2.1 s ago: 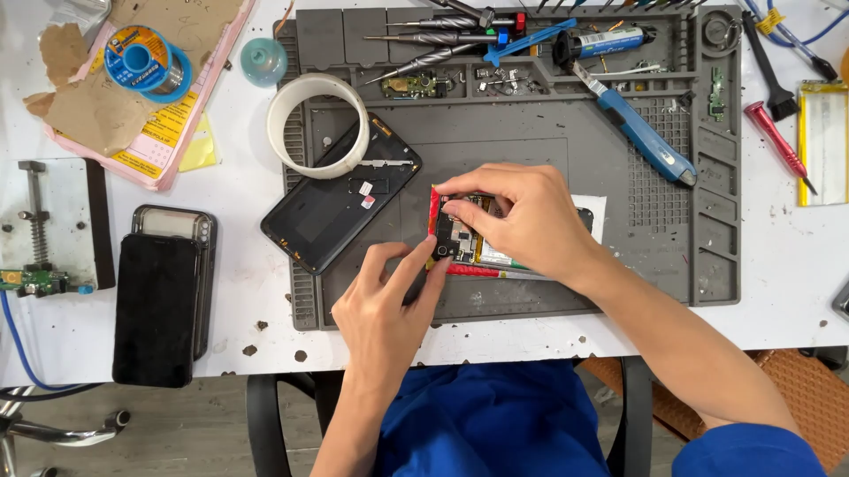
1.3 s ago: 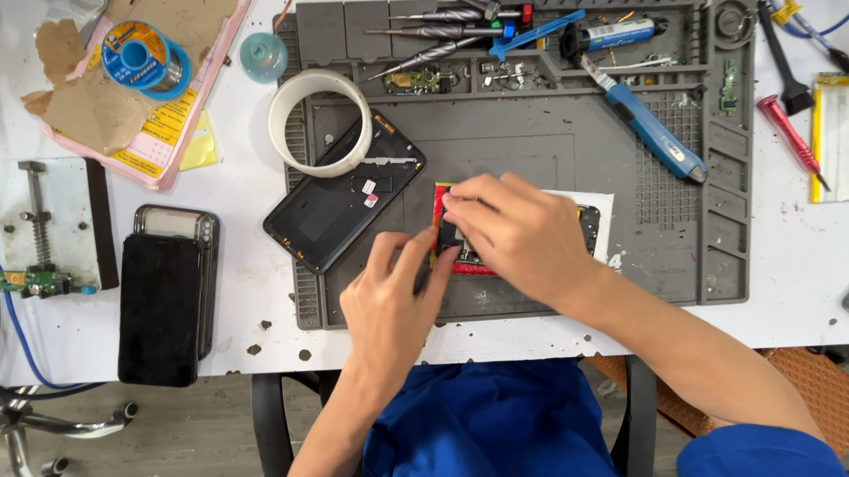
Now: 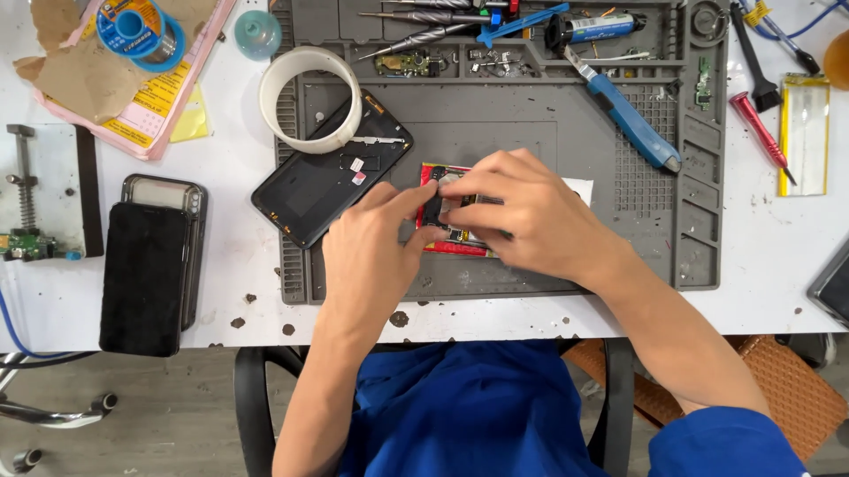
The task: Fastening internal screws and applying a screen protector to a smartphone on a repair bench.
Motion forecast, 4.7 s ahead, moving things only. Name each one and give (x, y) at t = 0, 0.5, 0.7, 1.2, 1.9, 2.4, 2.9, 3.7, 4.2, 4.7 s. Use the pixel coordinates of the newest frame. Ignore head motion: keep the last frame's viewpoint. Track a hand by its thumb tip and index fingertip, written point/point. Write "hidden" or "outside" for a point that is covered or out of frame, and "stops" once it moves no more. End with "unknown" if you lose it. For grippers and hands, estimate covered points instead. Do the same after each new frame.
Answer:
left hand: (441, 232)/(433, 191) (412, 221)/(416, 210) (413, 226)/(416, 212) (431, 213)/(424, 222) (435, 219)/(432, 194) (432, 214)/(427, 196) (420, 221)/(425, 199) (450, 141)/(442, 151) unknown
right hand: (456, 213)/(453, 223) (458, 224)/(451, 229) (457, 227)/(446, 231) (469, 240)/(452, 230) (480, 232)/(455, 231) (454, 194)/(436, 174) (454, 207)/(438, 177) (634, 145)/(609, 134) (681, 126)/(658, 123) (643, 137)/(612, 135)

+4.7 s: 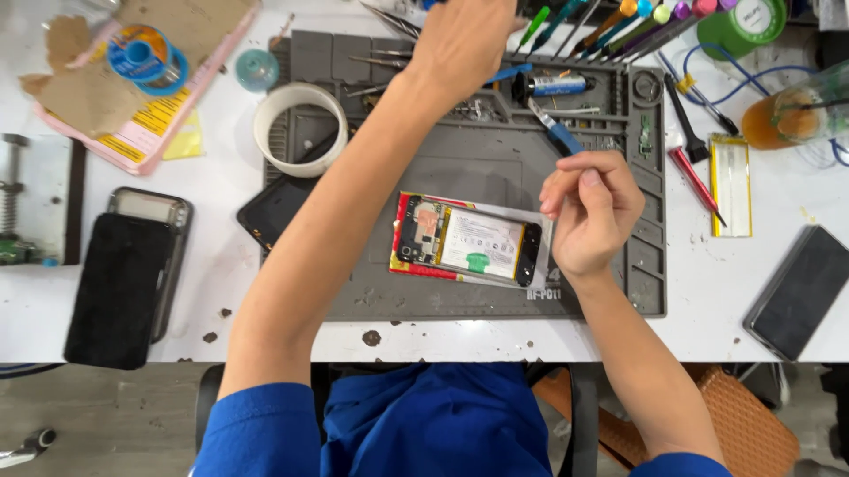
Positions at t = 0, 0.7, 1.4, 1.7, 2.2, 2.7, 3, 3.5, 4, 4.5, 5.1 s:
silver precision screwdriver with black cap: hidden (524, 113) (484, 170) (612, 121) (633, 102) (628, 103) (625, 101) (586, 136) (593, 170) (590, 176) (579, 211)
right hand: (586, 172)/(561, 169) (481, 134)/(479, 114) (461, 180)/(504, 131) (564, 129)/(660, 96) (615, 102)/(731, 72) (603, 99)/(720, 63) (605, 95)/(715, 63) (572, 129)/(682, 97) (574, 167)/(699, 154) (562, 175)/(690, 164) (567, 190)/(670, 213)

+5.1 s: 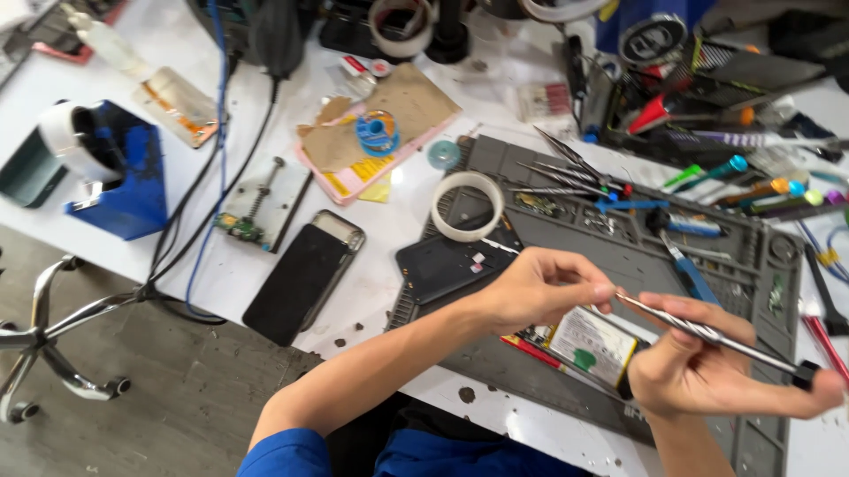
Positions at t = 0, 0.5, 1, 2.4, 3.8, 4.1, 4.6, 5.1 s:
silver precision screwdriver with black cap: (716, 338) (721, 293) (711, 277) (586, 269) (588, 268) (589, 268) (601, 276) (583, 269)
left hand: (607, 290)/(611, 295) (609, 296)/(602, 293) (617, 285)/(615, 284) (536, 309)/(545, 296) stops
right hand: (702, 317)/(820, 363) (698, 288)/(818, 292) (697, 274)/(799, 266) (588, 269)/(605, 246) (583, 264)/(599, 247) (580, 268)/(597, 248) (591, 278)/(604, 258) (567, 280)/(602, 242)

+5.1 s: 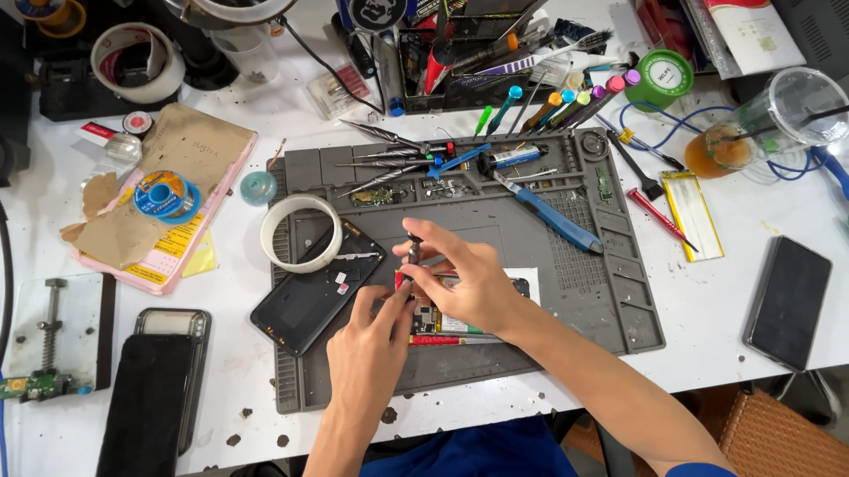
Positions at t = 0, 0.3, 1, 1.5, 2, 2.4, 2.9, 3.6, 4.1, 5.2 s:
silver precision screwdriver with black cap: (414, 257) (507, 197) (542, 189) (560, 185) (534, 302) (521, 321) (500, 306) (506, 320) (503, 320) (427, 303)
left hand: (408, 304)/(407, 287) (415, 299)/(414, 287) (519, 323)/(519, 330) (506, 321)/(498, 329) (415, 308)/(431, 326) (415, 311)/(434, 324) (404, 327)/(416, 336) (407, 329)/(423, 332) (414, 333)/(418, 336) (411, 343)/(383, 298)
right hand: (410, 271)/(413, 227) (471, 208)/(531, 167) (512, 201)/(560, 166) (516, 201)/(593, 156) (506, 301)/(606, 272) (477, 307)/(498, 282) (471, 307)/(577, 276) (475, 323)/(506, 312) (455, 328)/(461, 312) (411, 319)/(421, 277)

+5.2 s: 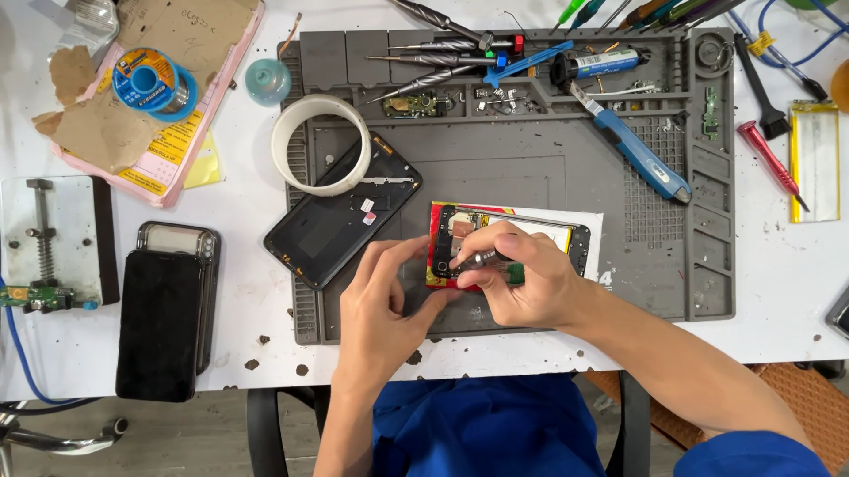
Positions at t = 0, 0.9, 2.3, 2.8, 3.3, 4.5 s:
silver precision screwdriver with black cap: (480, 258) (478, 298) hidden hidden hidden (575, 315)
left hand: (448, 292)/(421, 240) (536, 316)/(534, 325) unknown
right hand: (455, 271)/(481, 229) (464, 300)/(465, 296) (535, 280)/(499, 282) (524, 281)/(494, 287) (499, 318)/(488, 319) (541, 337)/(664, 305)

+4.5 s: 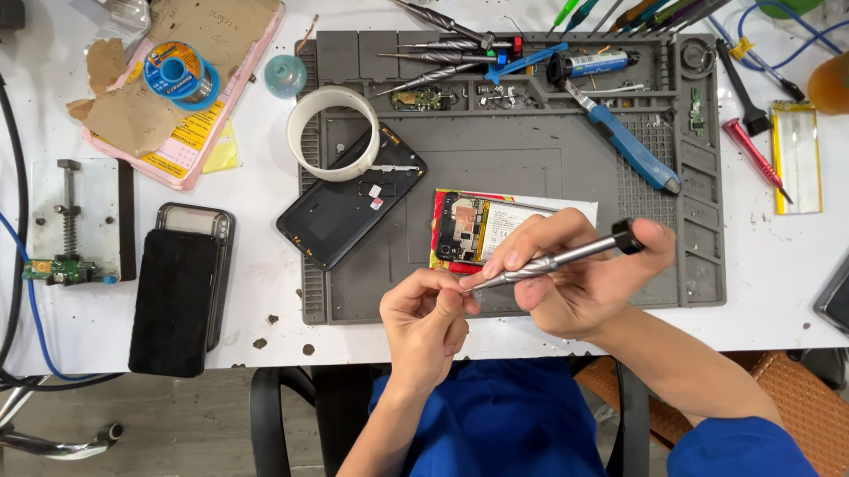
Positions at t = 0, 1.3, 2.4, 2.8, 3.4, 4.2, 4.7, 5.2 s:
silver precision screwdriver with black cap: (553, 261) (467, 230) (467, 262) hidden hidden hidden hidden hidden
left hand: (451, 285)/(462, 292) (401, 268)/(438, 250) (350, 209)/(350, 205) (343, 204)/(349, 208) (386, 235)/(389, 242) (341, 212)/(342, 221) (344, 213)/(347, 222) (346, 213)/(350, 211)
right hand: (525, 289)/(629, 239) (459, 238)/(473, 204) (451, 276)/(453, 284) (458, 283)/(453, 293) (467, 270)/(455, 277) (478, 281)/(464, 281) (461, 268)/(450, 270) (461, 263)/(443, 266)

